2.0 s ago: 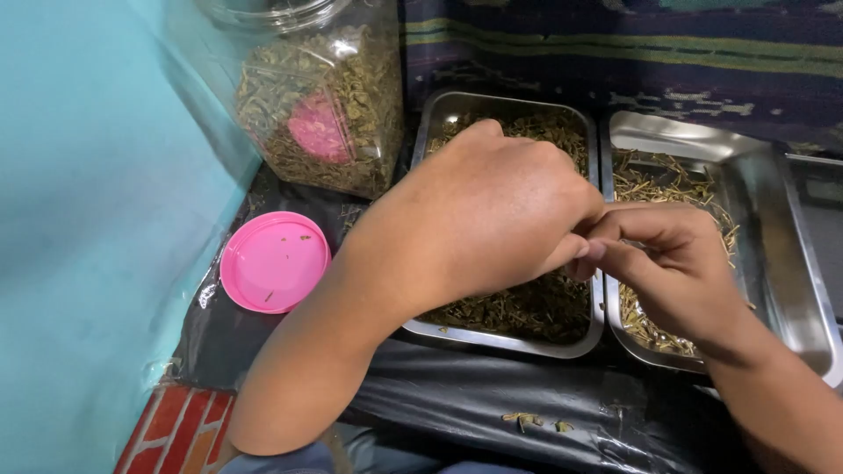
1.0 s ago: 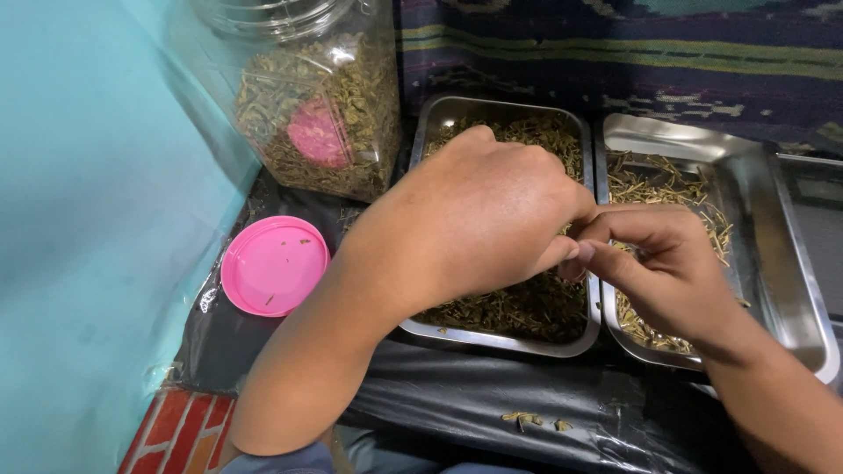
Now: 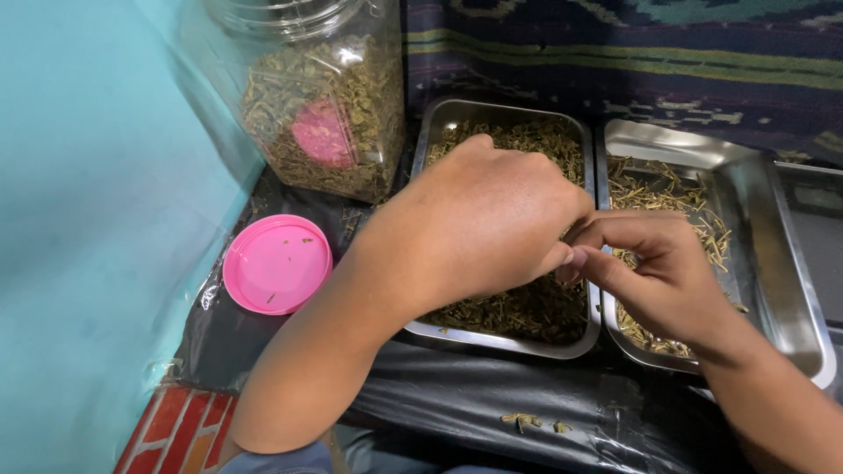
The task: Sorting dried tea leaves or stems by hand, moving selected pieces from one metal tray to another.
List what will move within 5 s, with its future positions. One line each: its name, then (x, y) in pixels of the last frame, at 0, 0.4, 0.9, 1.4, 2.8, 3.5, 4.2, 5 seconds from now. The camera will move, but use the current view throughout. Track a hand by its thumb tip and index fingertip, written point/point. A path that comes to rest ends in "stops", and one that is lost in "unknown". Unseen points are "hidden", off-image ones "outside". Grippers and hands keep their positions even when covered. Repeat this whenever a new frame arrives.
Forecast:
thin pale tea stem: hidden hidden hidden (559, 247) (583, 244) (583, 241) (595, 233) hidden
left hand: (570, 254)/(543, 252) (570, 255)/(546, 251) (566, 261)/(547, 257) (562, 262)/(545, 242) (584, 240)/(528, 252) (573, 240)/(516, 248) (584, 241)/(548, 233) (560, 243)/(549, 208)
right hand: (568, 255)/(560, 277) (565, 258)/(559, 279) (557, 262)/(556, 282) (560, 262)/(554, 282) (587, 250)/(577, 275) (583, 248)/(583, 276) (604, 241)/(594, 265) (581, 255)/(617, 258)

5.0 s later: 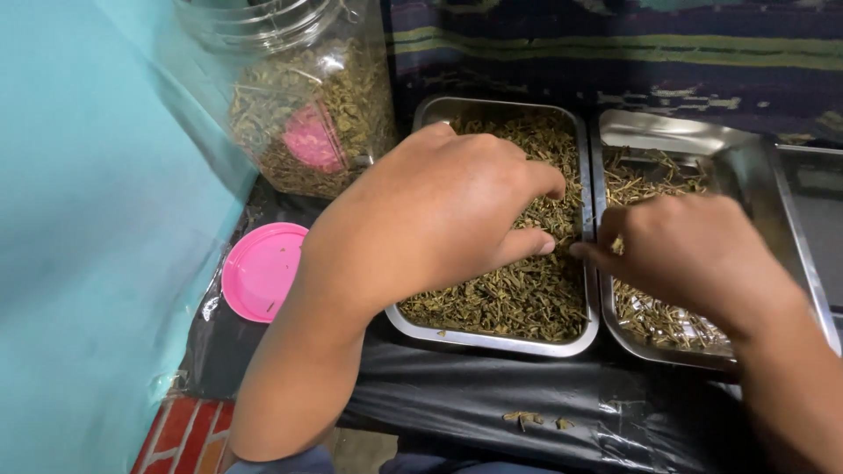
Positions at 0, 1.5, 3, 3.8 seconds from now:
left hand: (549, 249)/(538, 212) (580, 242)/(536, 232) (577, 238)/(523, 224) (581, 243)/(530, 235)
right hand: (576, 254)/(613, 254) (591, 234)/(582, 231) (586, 242)/(572, 222) (582, 253)/(573, 234)

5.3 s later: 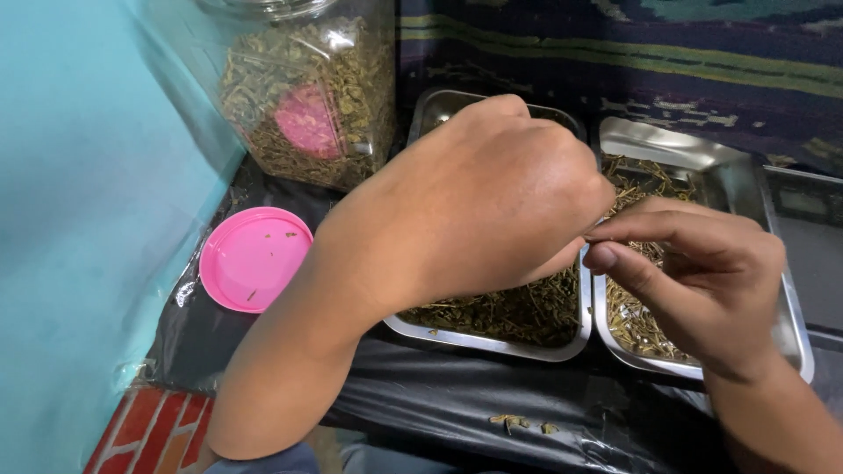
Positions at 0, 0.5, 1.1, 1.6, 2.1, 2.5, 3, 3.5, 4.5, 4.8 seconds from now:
thin brown tea stem: (589, 240) (592, 232) hidden hidden (595, 247) (609, 239) (611, 240) (611, 239) (603, 241) (610, 238)
left hand: (583, 221)/(526, 236) (569, 209)/(543, 223) (561, 201)/(556, 230) (562, 199)/(545, 245) (536, 201)/(537, 238) (500, 201)/(517, 236) (490, 194)/(505, 235) (496, 201)/(514, 238) (486, 202)/(500, 241) (485, 198)/(496, 239)
right hand: (591, 256)/(592, 235) (597, 247)/(600, 226) (606, 248)/(609, 228) (595, 252)/(601, 232) (611, 257)/(611, 240) (626, 249)/(627, 228) (627, 248)/(626, 230) (630, 245)/(628, 225) (620, 246)/(621, 234) (628, 245)/(627, 229)

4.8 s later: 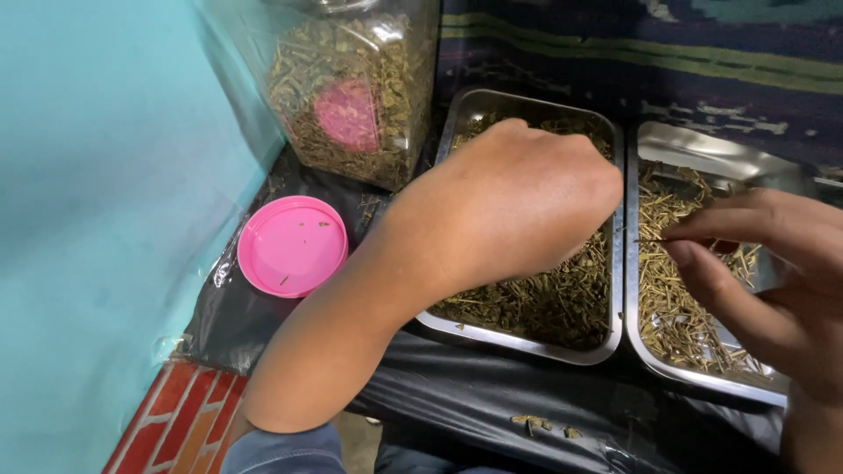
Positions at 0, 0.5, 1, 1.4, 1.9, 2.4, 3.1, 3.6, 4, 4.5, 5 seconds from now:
thin brown tea stem: (651, 241) (651, 241) (657, 242) (657, 241) (638, 241) (638, 235) (670, 235) (650, 211) hidden hidden hidden
left hand: (523, 195)/(532, 236) (513, 196)/(531, 236) (532, 199)/(543, 237) (530, 198)/(540, 239) (530, 198)/(539, 236) (530, 196)/(541, 238) (541, 199)/(526, 224) (571, 221)/(556, 193) (574, 224)/(556, 198) (570, 230)/(539, 211) (480, 260)/(466, 246)
right hand: (670, 249)/(669, 232) (670, 246)/(671, 233) (679, 249)/(676, 231) (675, 251)/(674, 229) (659, 242)/(653, 232) (659, 235)/(657, 228) (695, 236)/(674, 226) (667, 214)/(675, 206) (707, 195)/(711, 190) (645, 269)/(640, 210) (634, 293)/(618, 232)

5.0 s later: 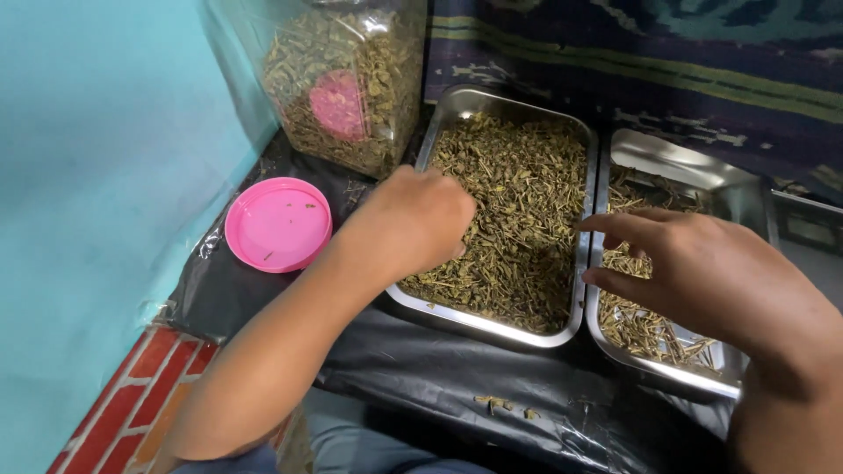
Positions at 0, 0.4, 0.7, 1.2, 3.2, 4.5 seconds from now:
left hand: (453, 245)/(442, 232) (437, 240)/(443, 253) (424, 219)/(433, 243) (514, 208)/(522, 196) (501, 1)/outside (536, 233)/(490, 218)
right hand: (592, 281)/(582, 226) (559, 300)/(550, 246) (558, 296)/(542, 238) (537, 239)/(557, 195) (530, 276)/(522, 234) (557, 240)/(552, 217)

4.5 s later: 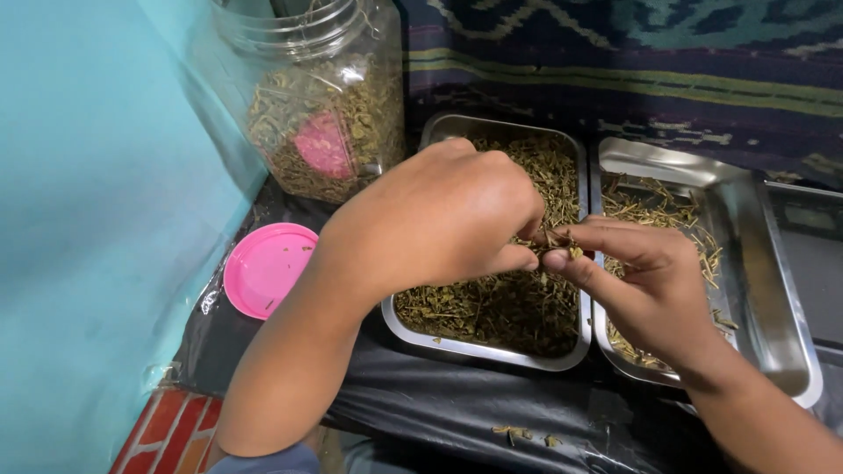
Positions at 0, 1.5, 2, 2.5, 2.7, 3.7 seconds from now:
left hand: (531, 261)/(484, 251) (505, 244)/(500, 214) (511, 249)/(516, 196) (511, 246)/(509, 197) (504, 238)/(511, 179) (501, 235)/(487, 208)
right hand: (553, 265)/(545, 242) (505, 316)/(488, 287) (503, 320)/(489, 299) (513, 314)/(501, 271) (513, 305)/(510, 284) (479, 245)/(480, 231)

